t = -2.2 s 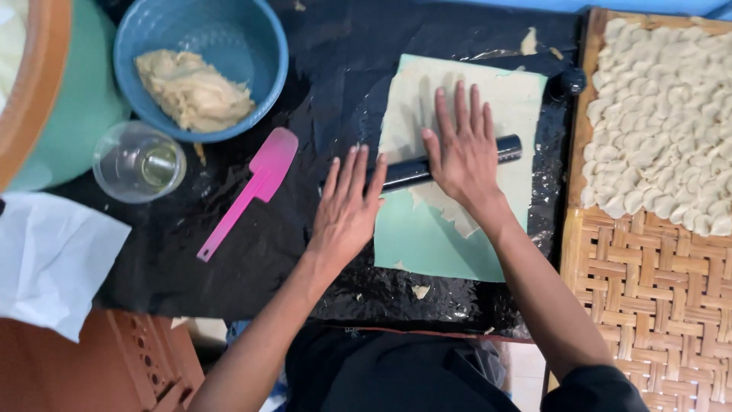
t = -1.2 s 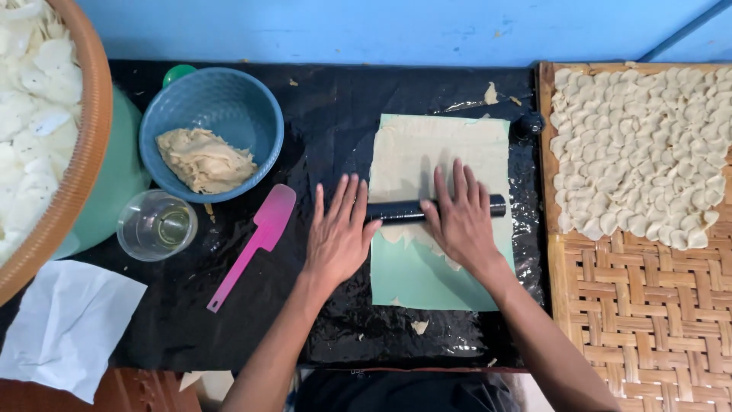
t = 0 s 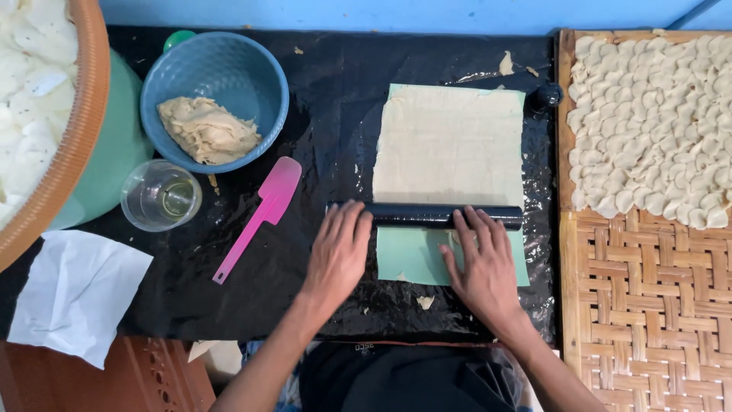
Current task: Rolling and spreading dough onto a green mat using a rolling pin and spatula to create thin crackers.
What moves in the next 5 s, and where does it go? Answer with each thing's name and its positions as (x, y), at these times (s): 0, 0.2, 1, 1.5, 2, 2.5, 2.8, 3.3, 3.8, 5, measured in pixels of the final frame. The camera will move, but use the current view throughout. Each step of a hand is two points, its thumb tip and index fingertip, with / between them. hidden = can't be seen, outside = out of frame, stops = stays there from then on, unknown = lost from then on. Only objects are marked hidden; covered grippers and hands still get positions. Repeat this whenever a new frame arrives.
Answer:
black rolling pin: (424, 215) (429, 210) (436, 194) (434, 187) (436, 170) (437, 173) (438, 198) (431, 242) (433, 220) (442, 250)
left hand: (358, 232)/(363, 206) (369, 218)/(368, 192) (389, 188)/(369, 151) (396, 172)/(371, 133) (388, 133)/(364, 96) (391, 140)/(366, 105) (385, 195)/(364, 158) (376, 269)/(364, 236) (387, 239)/(382, 208) (277, 220)/(252, 201)
right hand: (444, 244)/(461, 207) (454, 216)/(468, 191) (461, 176)/(482, 143) (459, 165)/(484, 133) (467, 124)/(493, 97) (465, 133)/(493, 106) (460, 193)/(487, 161) (463, 277)/(481, 242) (471, 203)/(480, 196) (439, 263)/(452, 235)

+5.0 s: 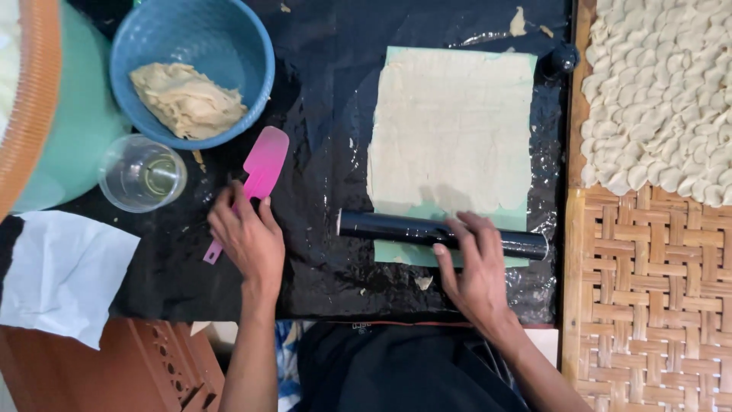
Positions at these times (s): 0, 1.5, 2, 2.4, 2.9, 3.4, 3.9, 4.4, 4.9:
black rolling pin: (441, 233) (470, 248) (470, 248) (470, 247) (470, 247) (468, 247) (469, 245) (469, 247) (465, 221)
pink spatula: (252, 189) (352, 241) (354, 225) (349, 213) (353, 189) (351, 169) (347, 220) (352, 234) (288, 210)
left hand: (266, 201)/(238, 182) (360, 231)/(349, 243) (362, 213)/(353, 226) (354, 201)/(348, 215) (357, 177)/(348, 191) (357, 158)/(351, 170) (350, 203)/(344, 211) (358, 222)/(348, 226) (296, 206)/(288, 202)
right hand: (438, 247)/(452, 217) (460, 244)/(469, 232) (460, 243)/(468, 232) (458, 242)/(467, 230) (458, 241)/(467, 230) (457, 241)/(466, 230) (458, 241)/(466, 229) (454, 248)/(467, 230) (447, 236)/(456, 202)

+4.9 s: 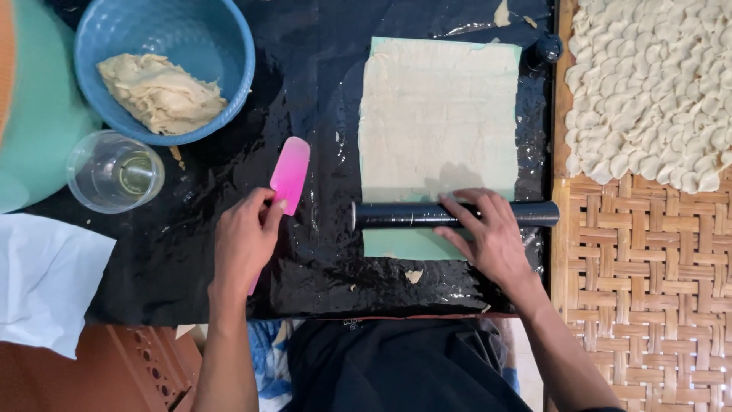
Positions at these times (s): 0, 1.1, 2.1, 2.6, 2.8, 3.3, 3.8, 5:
black rolling pin: (455, 214) (451, 197) (449, 185) (446, 232) (444, 215) (443, 204) (443, 226) (437, 173)
left hand: (284, 203)/(276, 200) (379, 206)/(383, 170) (423, 194)/(375, 141) (409, 274)/(381, 226) (415, 251)/(389, 203) (422, 230)/(387, 179) (410, 243)/(393, 224) (274, 231)/(262, 226)
right hand: (438, 229)/(446, 195) (438, 212)/(453, 183) (429, 176)/(436, 135) (429, 259)/(444, 217) (430, 223)/(445, 184) (427, 202)/(442, 160) (489, 222)/(489, 199) (436, 149)/(458, 107)

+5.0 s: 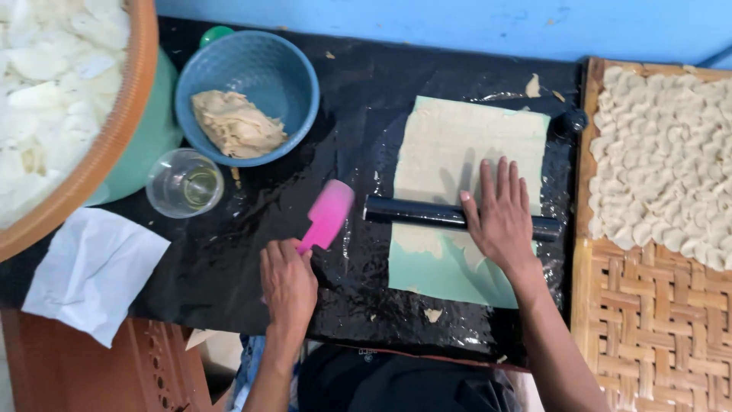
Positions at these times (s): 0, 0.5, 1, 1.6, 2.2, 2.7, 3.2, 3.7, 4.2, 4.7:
pink spatula: (309, 240) (186, 149) (225, 64) (236, 132) (244, 133) (240, 138) (294, 184) (311, 176) (328, 177) (361, 248)
small lump of dough: hidden hidden hidden hidden (299, 109) (314, 116) (339, 140) (339, 130) (378, 143) (437, 232)
left hand: (306, 251)/(297, 244) (202, 146)/(202, 147) (252, 122)/(253, 106) (244, 140)/(242, 144) (247, 141)/(252, 125) (244, 142)/(246, 127) (290, 193)/(280, 166) (308, 176)/(302, 178) (327, 173)/(316, 187) (362, 241)/(341, 257)
right hand: (463, 195)/(487, 161) (463, 196)/(485, 164) (463, 197)/(483, 167) (462, 195)/(477, 167) (463, 196)/(478, 171) (465, 195)/(479, 172) (462, 196)/(481, 170) (442, 204)/(458, 175) (457, 214)/(472, 187) (467, 204)/(488, 171)

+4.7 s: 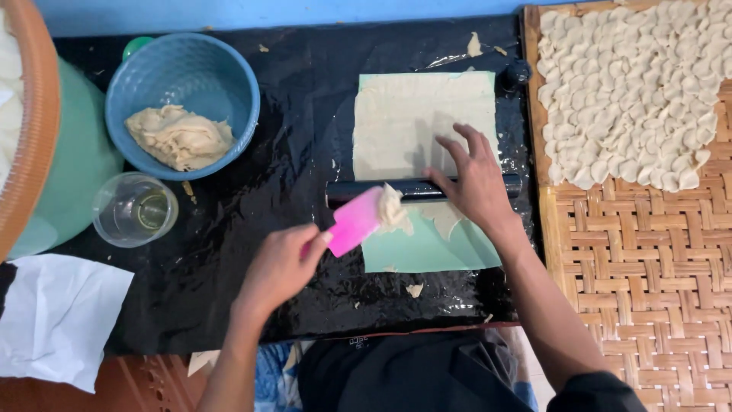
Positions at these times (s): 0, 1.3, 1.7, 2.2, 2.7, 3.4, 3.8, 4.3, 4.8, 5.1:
black rolling pin: (424, 190) (423, 185) (420, 191) (410, 217) (414, 185) (415, 173) (408, 187) (407, 208) (410, 203) (410, 181)
pink spatula: (328, 238) (267, 216) stops
green mat with rolled dough: (428, 171) (428, 171) (428, 171) (428, 171) (428, 171) (421, 146) (418, 140) stops
small lump of dough: (391, 207) (424, 204) (424, 204) (424, 204) (424, 204) (424, 204) hidden hidden hidden hidden
left hand: (325, 232)/(309, 251) (370, 203)/(366, 170) (396, 201)/(403, 175) (399, 230)/(398, 195) (405, 149)/(389, 115) (389, 196)/(388, 162) (385, 201)/(392, 172) (387, 247)/(395, 211) (389, 218)/(386, 189) (402, 181)/(381, 140)
right hand: (425, 174)/(439, 137) (489, 175)/(493, 166) (487, 193)/(500, 177) (469, 209)/(475, 178) (469, 143)/(486, 115) (443, 244)/(430, 228) (448, 156)/(457, 131) (446, 214)/(470, 174) (455, 210)/(461, 185) (442, 169)/(456, 134)

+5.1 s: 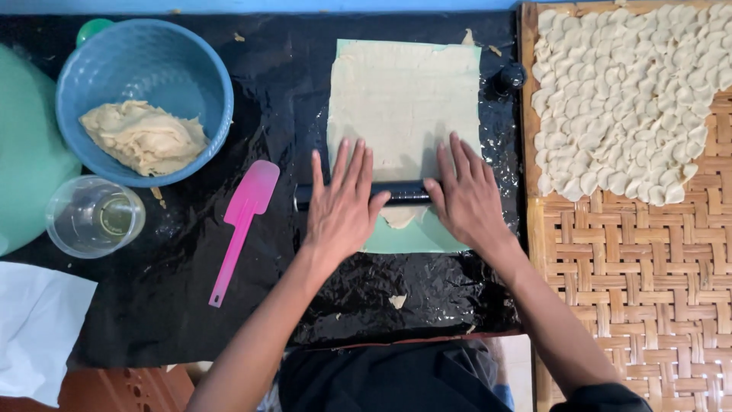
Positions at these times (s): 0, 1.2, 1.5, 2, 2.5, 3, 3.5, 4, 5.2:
black rolling pin: (396, 193) (395, 170) (393, 183) (394, 207) (399, 174) (396, 196) (398, 190) (400, 192) (396, 198)
left hand: (386, 193)/(365, 149) (377, 146)/(354, 105) (378, 169)/(358, 130) (358, 220)/(362, 185) (359, 199)/(363, 168) (377, 213)/(378, 176) (386, 190)/(365, 148) (384, 194)/(364, 152) (379, 199)/(359, 157)
right hand: (428, 182)/(444, 144) (435, 137)/(458, 107) (441, 160)/(459, 127) (424, 235)/(451, 184) (407, 243)/(410, 230) (424, 162)/(440, 129) (430, 150)/(449, 121) (430, 160)/(448, 128) (425, 174)/(447, 140)

